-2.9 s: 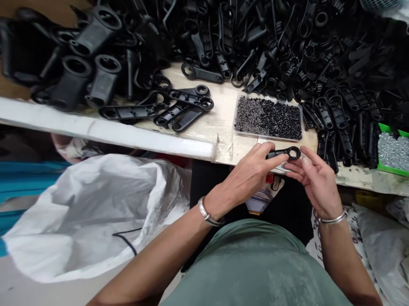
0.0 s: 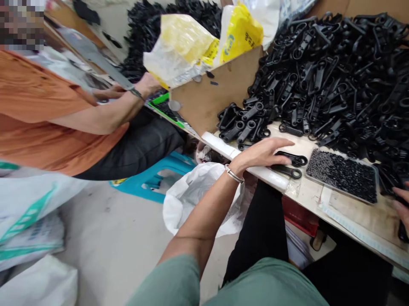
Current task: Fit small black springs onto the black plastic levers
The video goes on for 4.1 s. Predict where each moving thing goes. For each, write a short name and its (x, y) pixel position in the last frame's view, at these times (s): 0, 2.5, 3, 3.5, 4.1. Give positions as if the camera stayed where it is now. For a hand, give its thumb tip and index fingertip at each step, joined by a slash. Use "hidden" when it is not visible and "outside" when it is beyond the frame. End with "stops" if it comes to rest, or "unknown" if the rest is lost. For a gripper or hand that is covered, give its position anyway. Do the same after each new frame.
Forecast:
black plastic lever: hidden (279, 108) (263, 122) (252, 127) (252, 134)
black plastic lever: (291, 130) (291, 130) (293, 136) (301, 135) (309, 154)
left hand: (287, 159)/(292, 143) (274, 103)/(277, 98) (256, 121)/(256, 112) (245, 128)/(244, 119) (241, 137)/(239, 133)

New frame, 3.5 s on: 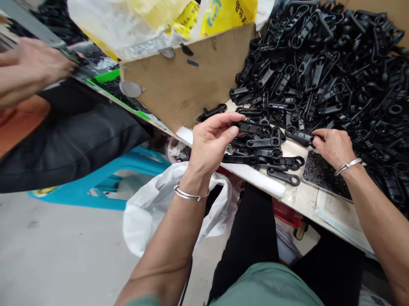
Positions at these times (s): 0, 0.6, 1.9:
black plastic lever: (252, 128) (252, 138) (225, 128)
black plastic lever: (300, 138) (309, 159) (293, 165)
left hand: (244, 130)/(241, 118) (240, 142)/(236, 136) (209, 132)/(205, 129)
right hand: (317, 138)/(311, 135) (325, 165)/(316, 157) (311, 139)/(311, 143)

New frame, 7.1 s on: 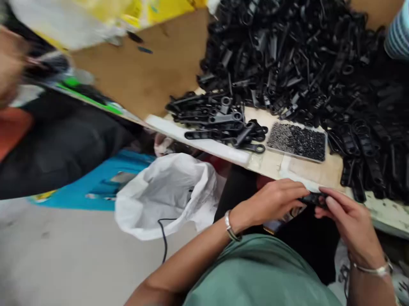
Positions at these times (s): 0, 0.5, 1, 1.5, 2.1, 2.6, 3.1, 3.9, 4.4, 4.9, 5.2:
black plastic lever: (312, 199) (294, 170) (295, 170) (300, 170) (300, 172) (299, 171) stops
left hand: (304, 204)/(310, 196) (289, 174)/(294, 164) (288, 171)/(294, 163) (296, 177)/(297, 177) (295, 176)/(295, 176) (294, 175)/(295, 175) (294, 173)/(295, 175) (287, 143)/(287, 150) (297, 142)/(299, 143) (307, 162)/(304, 154) (306, 164)/(307, 159)
right hand: (324, 200)/(320, 191) (324, 159)/(320, 155) (312, 149)/(312, 150) (310, 177)/(304, 175) (313, 181)/(310, 184) (312, 181)/(308, 182) (311, 180)/(307, 183) (311, 148)/(308, 152) (312, 148)/(312, 146) (309, 163)/(311, 159) (307, 165)/(309, 162)

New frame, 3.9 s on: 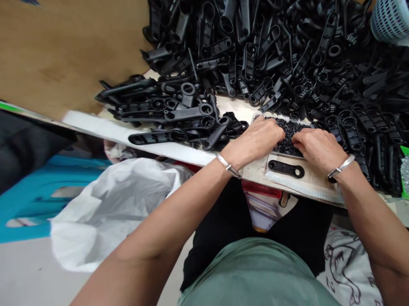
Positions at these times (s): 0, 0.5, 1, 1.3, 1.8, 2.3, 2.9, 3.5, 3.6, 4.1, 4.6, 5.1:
black plastic lever: (286, 168) (286, 168) (286, 168) (286, 168) (286, 168) (286, 168) (290, 176) stops
small black spring: hidden hidden (299, 162) (299, 163) (299, 170) (299, 178) (305, 179) hidden hidden hidden hidden hidden
left hand: (273, 139)/(273, 147) (285, 139)/(287, 141) (298, 165)/(294, 157) (297, 168)/(297, 162) (293, 171)/(297, 172) (293, 177)/(297, 176) (280, 177)/(283, 181) (281, 179)/(282, 182) (281, 179)/(286, 178) (284, 183)/(290, 181) (285, 185)/(288, 182) (285, 186)/(291, 180)
right hand: (299, 143)/(296, 147) (302, 146)/(302, 143) (299, 165)/(301, 160) (298, 167)/(300, 163) (299, 173)/(297, 168) (304, 180)/(301, 179) (309, 180)/(304, 183) (300, 179)/(298, 184) (298, 180)/(296, 187) (302, 179)/(300, 188) (300, 177)/(295, 181) (304, 177)/(304, 189)

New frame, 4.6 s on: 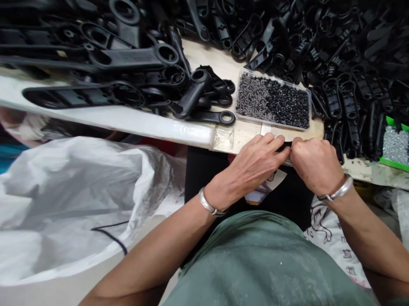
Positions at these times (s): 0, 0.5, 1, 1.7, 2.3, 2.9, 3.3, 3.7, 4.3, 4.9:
black plastic lever: (286, 146) (287, 147) (294, 143) (289, 131) (281, 144) (281, 144) (281, 144) (281, 144) (281, 144) hidden
small black spring: hidden hidden hidden hidden hidden hidden hidden hidden (300, 128) (301, 138)
left hand: (282, 158)/(284, 155) (283, 159)/(287, 153) (284, 151)/(292, 146) (285, 138)/(283, 136) (267, 105)/(268, 116) (258, 97)/(263, 107) (261, 106)/(261, 115) (268, 100)/(271, 109) (298, 130)/(295, 129) (299, 140)/(297, 140)
right hand: (297, 149)/(292, 154) (300, 150)/(300, 161) (306, 144)/(302, 147) (317, 124)/(312, 122) (302, 126)/(297, 130) (302, 125)/(299, 132) (297, 124)/(296, 126) (304, 113)/(301, 119) (299, 132)/(300, 128) (301, 141)/(300, 137)

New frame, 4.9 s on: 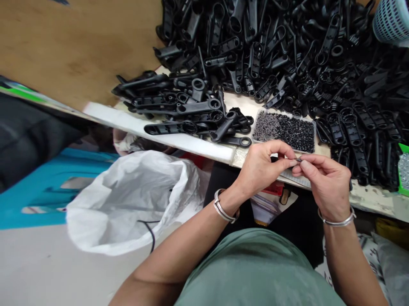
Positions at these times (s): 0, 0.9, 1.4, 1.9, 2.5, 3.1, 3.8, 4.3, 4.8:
black plastic lever: hidden hidden (288, 164) (290, 167) (290, 166) (289, 167) (290, 166) (291, 168) (296, 169)
small black spring: (298, 160) (298, 164) (307, 168) (298, 168) hidden hidden hidden hidden hidden
left hand: (296, 161)/(294, 161) (294, 166)/(296, 170) (282, 164)/(284, 163) (286, 170)/(285, 177) (286, 170)/(291, 170) (285, 174)/(292, 176) (286, 176)/(289, 175) (286, 177)/(289, 176) (287, 178)/(302, 173)
right hand: (299, 162)/(298, 158) (296, 166)/(295, 165) (309, 169)/(307, 168) (302, 171)/(300, 173) (295, 169)/(297, 177) (300, 170)/(297, 175) (303, 170)/(301, 178) (300, 167)/(300, 172) (307, 173)/(308, 162)

